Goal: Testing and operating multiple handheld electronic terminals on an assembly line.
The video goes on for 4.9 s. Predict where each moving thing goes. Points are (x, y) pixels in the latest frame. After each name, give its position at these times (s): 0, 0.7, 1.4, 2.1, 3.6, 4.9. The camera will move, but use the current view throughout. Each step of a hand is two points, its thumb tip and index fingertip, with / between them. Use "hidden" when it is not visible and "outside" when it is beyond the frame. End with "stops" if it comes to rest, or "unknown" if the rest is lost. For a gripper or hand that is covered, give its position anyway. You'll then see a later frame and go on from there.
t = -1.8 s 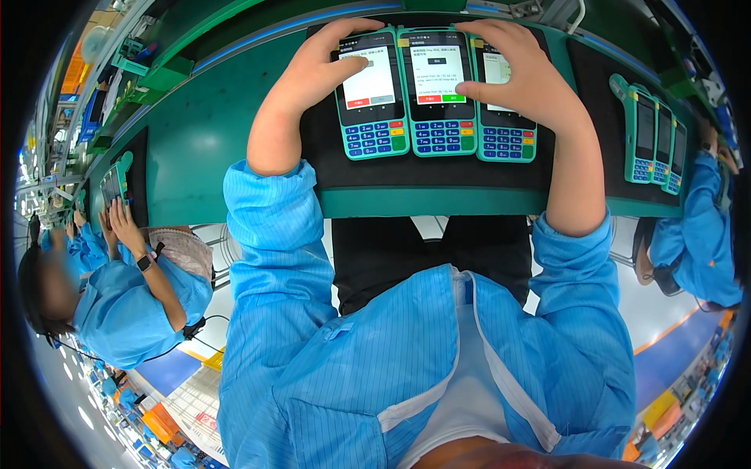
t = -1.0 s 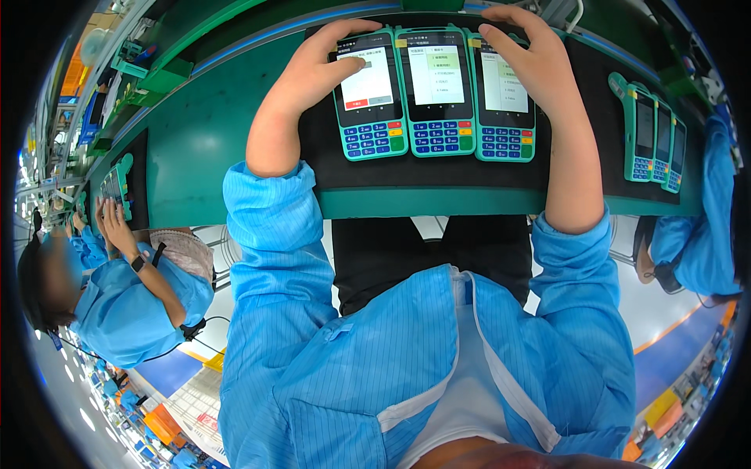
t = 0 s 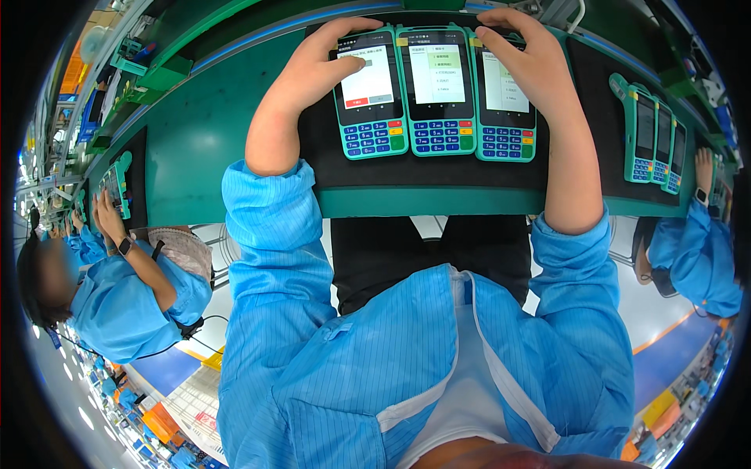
left hand: (359, 62)/(377, 28) (359, 62)/(378, 28) (359, 64)/(377, 28) (359, 65)/(376, 30) (359, 65)/(371, 31) (130, 167)/(128, 169)

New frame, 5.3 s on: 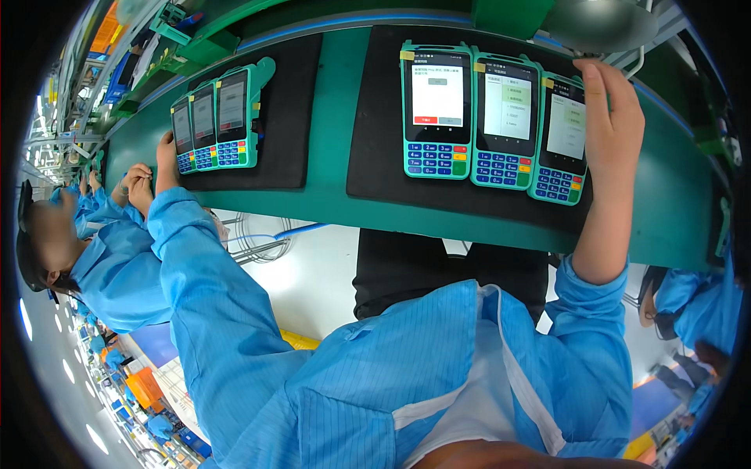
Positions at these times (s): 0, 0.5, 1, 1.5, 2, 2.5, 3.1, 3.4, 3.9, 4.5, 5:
black tray with three teal terminals: (499, 124) (533, 135) (626, 176) (656, 184) stops
black tray with three teal terminals: (209, 125) (265, 125) (371, 135) (442, 149) (442, 140) stops
left hand: (179, 131)/(180, 127) (210, 123)/(207, 118) (274, 129)/(263, 126) (333, 135)/(318, 121) (407, 161)/(344, 115) (453, 159)/(369, 103) (454, 175)/(431, 125) (511, 216)/(526, 194) (497, 212)/(506, 200) (438, 174)/(445, 155) (434, 150)/(431, 118)
right hand: (589, 71)/(584, 68) (593, 123)/(607, 97) (575, 123)/(590, 95) (541, 129)/(552, 93) (537, 149)/(545, 95) (555, 173)/(548, 105) (545, 145)/(550, 98) (549, 132)/(549, 91) (558, 130)/(551, 93) (555, 138)/(551, 96) (556, 137)/(551, 95)

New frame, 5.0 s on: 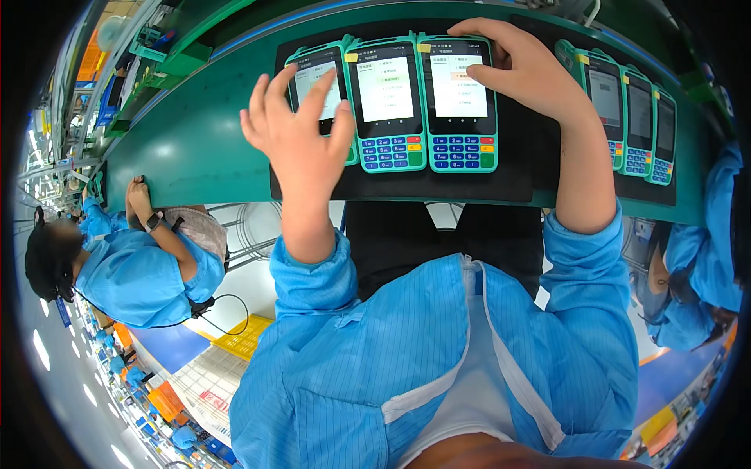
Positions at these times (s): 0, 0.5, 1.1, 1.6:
left hand: (345, 107)/(336, 79) (367, 95)/(363, 61) (297, 97)/(286, 108) (303, 98)/(289, 111)
right hand: (473, 71)/(459, 32) (492, 62)/(486, 20) (626, 141)/(634, 121) (620, 140)/(630, 117)

